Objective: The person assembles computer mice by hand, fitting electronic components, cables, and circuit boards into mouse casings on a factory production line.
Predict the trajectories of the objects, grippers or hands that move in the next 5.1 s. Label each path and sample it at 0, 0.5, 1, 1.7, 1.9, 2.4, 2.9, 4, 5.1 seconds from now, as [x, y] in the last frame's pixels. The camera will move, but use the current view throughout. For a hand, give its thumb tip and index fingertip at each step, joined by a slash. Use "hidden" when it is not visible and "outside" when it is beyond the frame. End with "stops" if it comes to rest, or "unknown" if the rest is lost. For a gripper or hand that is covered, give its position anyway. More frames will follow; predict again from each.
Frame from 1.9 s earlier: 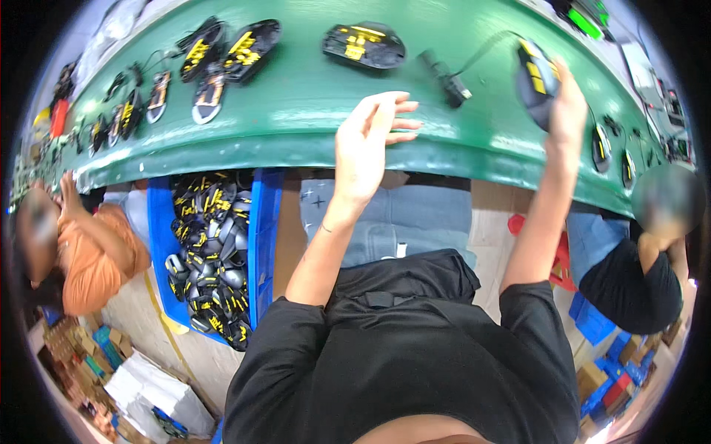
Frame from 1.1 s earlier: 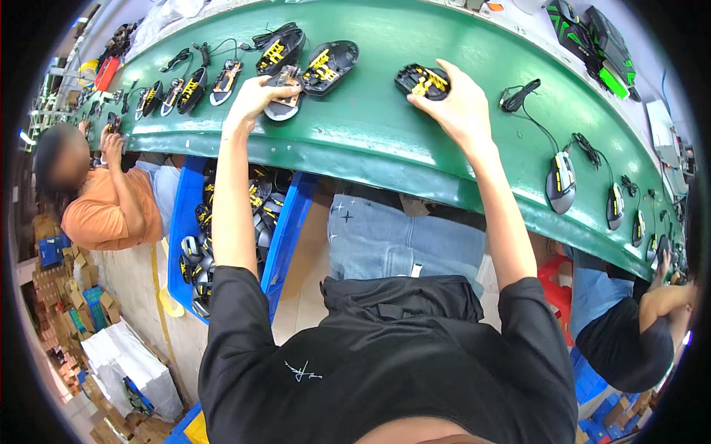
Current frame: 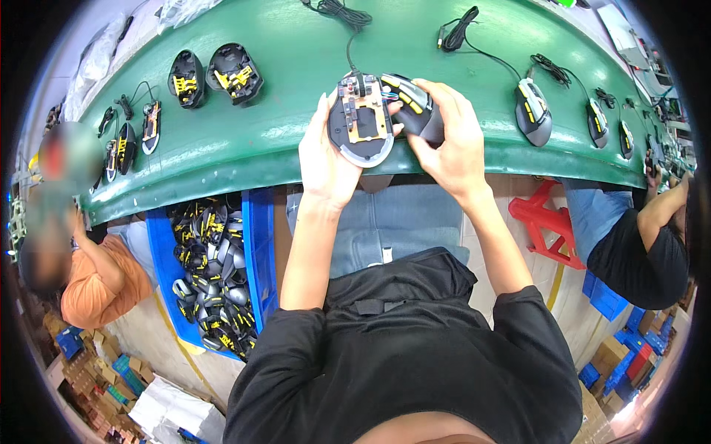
wired mouse base with circuit board: [362, 119] [343, 140] [335, 149] [342, 143] [349, 145] [351, 141] [338, 131] [314, 137] [307, 166]
black and grey mouse top shell with yellow buttons: [413, 108] [409, 94] [419, 93] [432, 93] [432, 93] [432, 93] [432, 93] [348, 130] [342, 190]
left hand: [325, 98]/[365, 81] [319, 114]/[354, 98] [314, 129]/[349, 111] [315, 125]/[333, 102] [317, 129]/[333, 106] [308, 130]/[326, 108] [318, 121]/[332, 102] [314, 124]/[328, 102] [355, 208]/[340, 146]
right hand: [412, 125]/[421, 84] [389, 79]/[400, 70] [344, 100]/[357, 93] [368, 117]/[371, 116] [368, 124]/[374, 106] [344, 152]/[343, 132] [349, 164]/[343, 149] [338, 135]/[342, 98] [354, 138]/[354, 132]

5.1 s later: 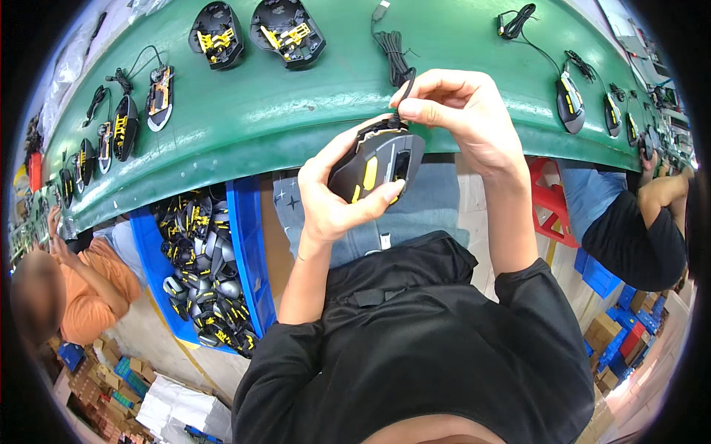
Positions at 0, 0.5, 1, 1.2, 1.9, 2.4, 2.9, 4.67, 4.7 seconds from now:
wired mouse base with circuit board: [372, 133] [374, 173] [378, 180] [387, 171] [385, 147] [383, 157] [362, 158] [388, 160] [387, 161]
black and grey mouse top shell with yellow buttons: [378, 166] [384, 178] [387, 185] [395, 176] [398, 147] [398, 157] [372, 156] [390, 169] [389, 170]
left hand: [397, 187]/[377, 118] [399, 198]/[384, 139] [405, 203]/[385, 136] [418, 201]/[393, 130] [368, 144]/[368, 101] [371, 156]/[363, 114] [400, 168]/[371, 127] [387, 172]/[375, 146] [384, 171]/[373, 146]
right hand: [403, 108]/[400, 102] [405, 128]/[398, 117] [408, 131]/[403, 126] [418, 123]/[408, 118] [375, 171]/[406, 98] [377, 172]/[389, 110] [420, 124]/[408, 88] [399, 172]/[399, 141] [397, 172]/[397, 141]

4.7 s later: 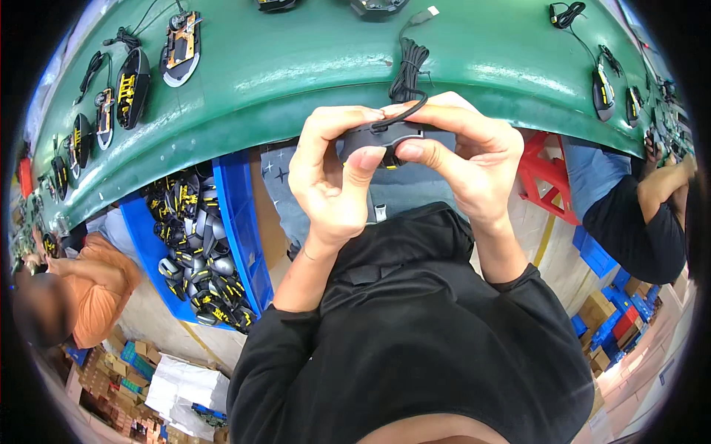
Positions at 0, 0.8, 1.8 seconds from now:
wired mouse base with circuit board: [389, 135] [366, 116] [371, 146]
black and grey mouse top shell with yellow buttons: [391, 145] [379, 109] hidden
left hand: [384, 149]/[371, 116] [327, 87]/[367, 51] [327, 94]/[401, 95]
right hand: [400, 149]/[402, 111] [360, 128]/[383, 59] [400, 75]/[385, 60]

